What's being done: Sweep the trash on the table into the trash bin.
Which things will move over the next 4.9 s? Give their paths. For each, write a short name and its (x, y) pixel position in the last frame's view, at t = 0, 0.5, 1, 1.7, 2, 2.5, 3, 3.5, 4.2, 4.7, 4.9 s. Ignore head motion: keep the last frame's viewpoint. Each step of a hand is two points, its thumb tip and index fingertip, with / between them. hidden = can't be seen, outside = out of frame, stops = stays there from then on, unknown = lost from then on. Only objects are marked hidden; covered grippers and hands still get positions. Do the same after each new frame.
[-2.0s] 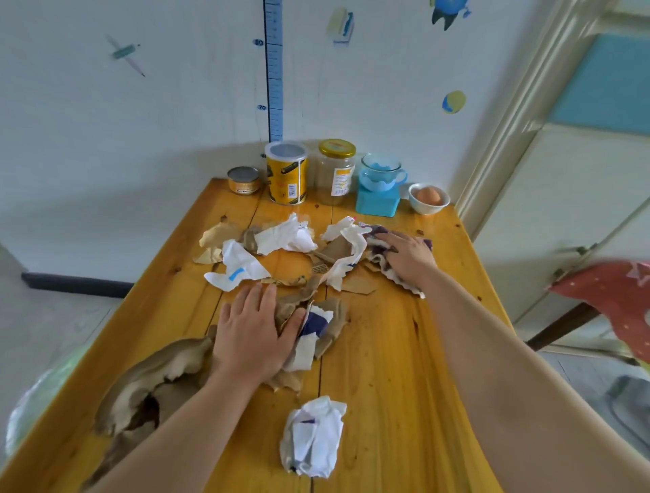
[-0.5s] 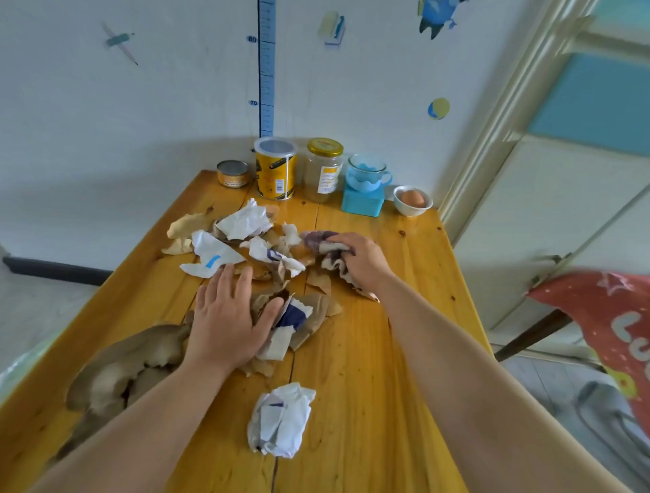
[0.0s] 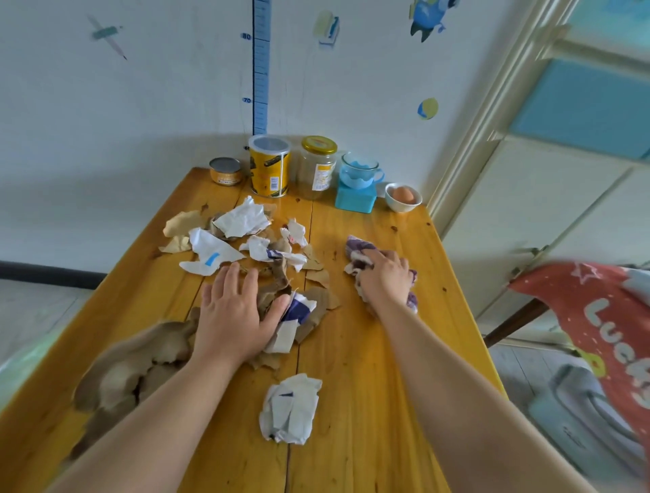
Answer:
purple and white checked cloth: (368, 266) (399, 315) (335, 326) (283, 397) (365, 342) (325, 279) (348, 251) (275, 227) (193, 179) (186, 203) (161, 148)
crumpled white paper ball: (290, 409) (290, 409) (290, 409) (221, 399) (213, 401) stops
white paper with navy patch: (290, 320) (290, 320) (290, 320) (245, 331) (214, 354) stops
crumpled white paper scrap: (242, 219) (242, 219) (242, 219) (242, 219) (242, 219) (242, 219) (242, 219) (224, 225) (208, 237) stops
tan paper scrap: (182, 230) (182, 230) (182, 230) (182, 230) (182, 230) (182, 230) (182, 230) (182, 230) (182, 230) (159, 229) (156, 229)
twisted white paper strip: (272, 252) (272, 252) (272, 252) (272, 252) (272, 252) (260, 250) (215, 279) stops
small white scrap with red print: (295, 233) (295, 233) (295, 233) (295, 233) (295, 233) (295, 233) (295, 233) (251, 251) (223, 260) stops
left hand: (284, 295)/(252, 270) (268, 274)/(244, 257) (153, 295)/(156, 288) (131, 306)/(146, 310) (138, 290)/(147, 289) (166, 268)/(151, 247) (166, 261)/(149, 245) (175, 264)/(146, 238) (172, 266)/(150, 235) (172, 266)/(152, 238) (170, 264)/(152, 241)
right hand: (372, 264)/(366, 246) (408, 294)/(406, 279) (343, 301)/(344, 281) (285, 363)/(299, 344) (376, 316)/(381, 300) (322, 263)/(321, 246) (352, 231)/(349, 219) (280, 219)/(262, 211) (206, 174)/(182, 167) (209, 196)/(184, 195) (195, 155)/(164, 139)

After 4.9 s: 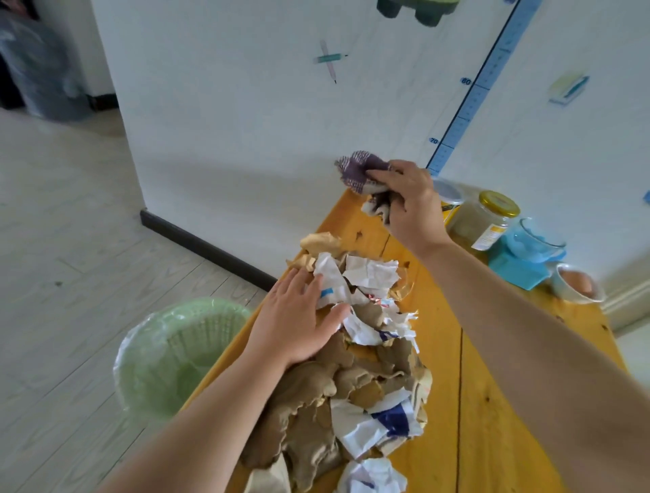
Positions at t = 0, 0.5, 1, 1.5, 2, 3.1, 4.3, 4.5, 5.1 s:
purple and white checked cloth: (368, 181) (190, 240) (181, 299) (170, 285) (234, 215) (403, 282) (334, 213) (408, 271) (415, 333)
green lined trash bin: (181, 358) (181, 358) (193, 366) (189, 362) (193, 274) (232, 260) (238, 259) (227, 256) (213, 254)
white paper with light blue stripe: (330, 282) (330, 282) (330, 282) (330, 282) (330, 282) (311, 286) hidden hidden hidden
crumpled white paper scrap: (372, 274) (372, 274) (372, 274) (372, 274) (372, 274) (345, 267) (140, 282) stops
tan paper scrap: (318, 247) (318, 247) (318, 247) (318, 247) hidden (298, 244) (221, 289) stops
twisted white paper strip: (371, 327) hidden hidden hidden hidden (366, 329) (358, 327) (358, 327) (349, 320)
left hand: (348, 300)/(324, 264) (197, 271)/(198, 263) (152, 381)/(135, 398) (156, 396)/(156, 394) (132, 312)/(135, 307) (179, 279)/(182, 270) (188, 275)/(190, 267) (175, 274)/(177, 266) (151, 256)/(151, 249)
right hand: (399, 196)/(372, 173) (219, 242)/(193, 230) (194, 291)/(172, 290) (184, 280)/(168, 276) (253, 218)/(230, 194) (410, 289)/(393, 269) (349, 219)/(329, 203) (419, 268)/(397, 254) (415, 325)/(408, 307)

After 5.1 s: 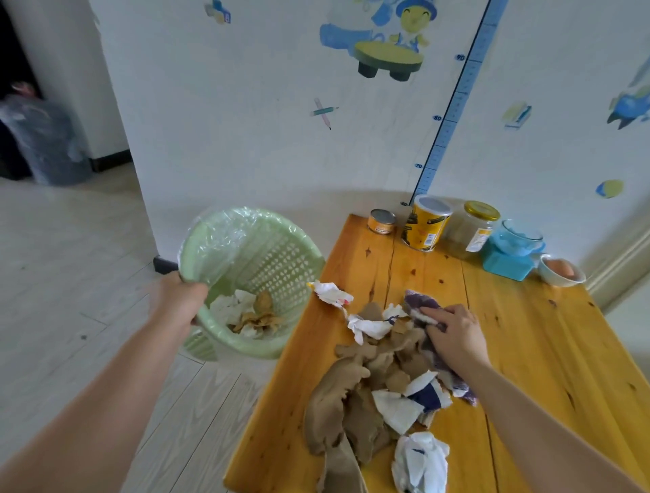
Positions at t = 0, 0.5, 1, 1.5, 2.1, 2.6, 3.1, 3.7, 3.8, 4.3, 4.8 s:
purple and white checked cloth: (432, 327) (378, 290) (355, 277) (312, 266) (402, 282) (425, 368) (367, 324) (301, 318) (293, 319) (282, 290) (302, 299)
green lined trash bin: (252, 283) (250, 290) (258, 311) (256, 314) (250, 325) (237, 353) (236, 353) (235, 355) (235, 354) (229, 359) (229, 365)
white paper with navy patch: (412, 401) (397, 398) (397, 398) (397, 398) (397, 398) (388, 394) (329, 343) (260, 351) (249, 361) hidden hidden
large brown cardboard piece: (332, 398) (332, 398) (332, 398) (332, 398) (332, 398) (332, 398) (305, 399) (273, 406) (267, 409) (242, 446) (242, 446)
twisted white paper strip: (374, 324) (328, 305) (314, 302) hidden hidden hidden hidden hidden hidden hidden hidden
left hand: (202, 290)/(202, 284) (199, 312)/(202, 303) (212, 327)/(215, 318) (212, 332)/(216, 322) (203, 350)/(206, 337) (186, 375)/(188, 365) (183, 372)/(185, 360) (185, 373)/(188, 361) (185, 373)/(188, 361) (180, 384)/(183, 371) (173, 394)/(180, 373)
right hand: (430, 321)/(421, 306) (377, 281)/(369, 268) (356, 272)/(346, 258) (319, 272)/(301, 257) (397, 260)/(393, 242) (430, 346)/(428, 323) (367, 302)/(363, 283) (302, 296)/(297, 278) (292, 297)/(289, 278) (286, 270)/(286, 250) (296, 272)/(296, 251)

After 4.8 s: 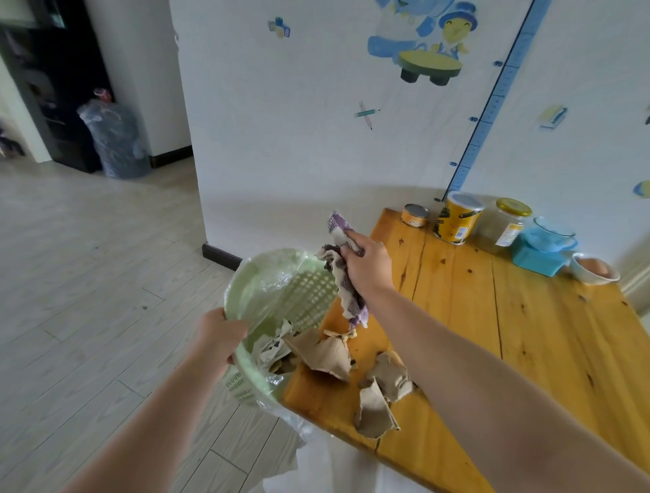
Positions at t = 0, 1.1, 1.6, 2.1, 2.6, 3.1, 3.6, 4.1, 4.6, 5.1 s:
purple and white checked cloth: (345, 269) (414, 337) (353, 312) (312, 310) (365, 373) (309, 323) (339, 301) (351, 381) (323, 309) (488, 285)
green lined trash bin: (282, 320) (277, 353) (277, 358) (277, 361) (276, 370) (271, 370) (268, 364) (268, 366) (260, 345) (293, 297)
crumpled white paper ball: hidden (386, 345) (327, 324) hidden hidden hidden hidden hidden hidden hidden
curved brown cardboard scrap: (374, 412) (374, 412) (374, 412) (374, 412) (368, 427) hidden hidden hidden hidden hidden
torn brown cardboard scrap: (390, 375) (361, 364) (319, 364) hidden hidden hidden hidden hidden hidden hidden
left hand: (240, 337)/(245, 321) (233, 360)/(236, 349) (233, 365)/(236, 353) (232, 367)/(237, 354) (230, 374)/(233, 366) (227, 375)/(229, 365) (223, 372)/(226, 360) (223, 384)/(227, 372) (225, 363)/(228, 350) (266, 314)/(266, 304)
right hand: (342, 246)/(342, 230) (413, 320)/(415, 304) (355, 300)/(353, 285) (315, 277)/(319, 263) (366, 341)/(367, 323) (320, 299)/(326, 290) (341, 275)/(342, 258) (350, 374)/(345, 355) (324, 284)/(321, 264) (488, 275)/(496, 278)

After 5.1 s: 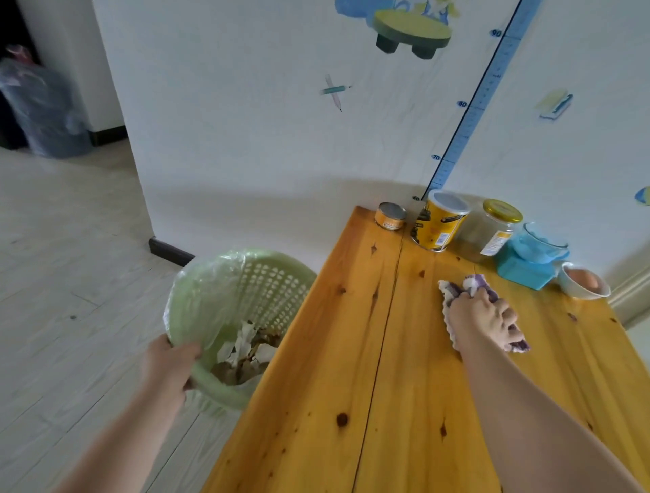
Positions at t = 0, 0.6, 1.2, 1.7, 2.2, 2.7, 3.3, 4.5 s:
purple and white checked cloth: (472, 305) (393, 263) (348, 305) (285, 438) (272, 391) (429, 269) (431, 297) outside
green lined trash bin: (236, 327) (262, 293) (231, 335) outside outside (177, 445) (184, 445) outside
left hand: (198, 353)/(198, 339) (220, 325)/(219, 314) (179, 359)/(179, 343) outside outside (118, 486)/(122, 469) (127, 478)/(128, 449) outside
right hand: (473, 295)/(481, 295) (384, 251)/(385, 239) (337, 302)/(327, 280) (273, 438)/(253, 403) (283, 376)/(260, 345) (435, 252)/(424, 245) (422, 297)/(428, 280) outside/(282, 439)

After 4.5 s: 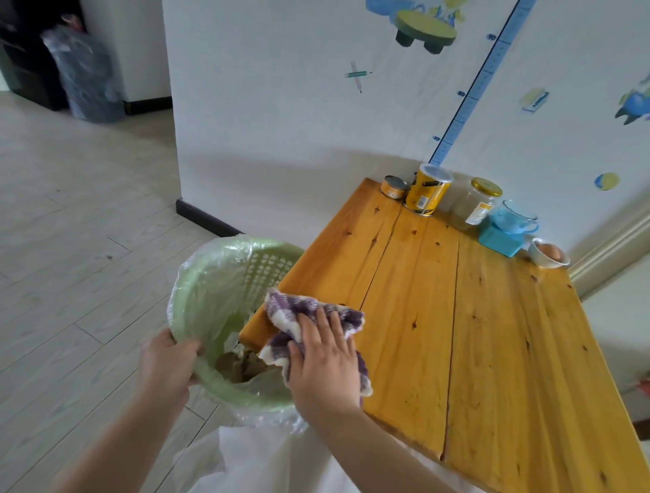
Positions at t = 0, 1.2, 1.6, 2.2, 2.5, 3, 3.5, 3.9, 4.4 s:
purple and white checked cloth: (305, 330) (239, 217) (293, 213) (317, 232) (318, 232) (316, 235) (314, 233) (337, 217) (458, 305)
green lined trash bin: (234, 320) (208, 289) (229, 288) (258, 282) (260, 291) (257, 295) (255, 274) stops
left hand: (200, 350)/(204, 336) (181, 319)/(183, 309) (197, 317)/(196, 311) (231, 306)/(227, 303) (231, 312)/(228, 307) (228, 312)/(224, 320) (257, 231)/(263, 236) (357, 206)/(361, 221) (467, 283)/(463, 271)
right hand: (295, 338)/(300, 306) (259, 220)/(250, 212) (308, 215)/(303, 204) (329, 237)/(325, 220) (326, 237)/(325, 222) (327, 240)/(325, 223) (326, 239)/(324, 221) (349, 233)/(349, 213) (478, 280)/(438, 280)

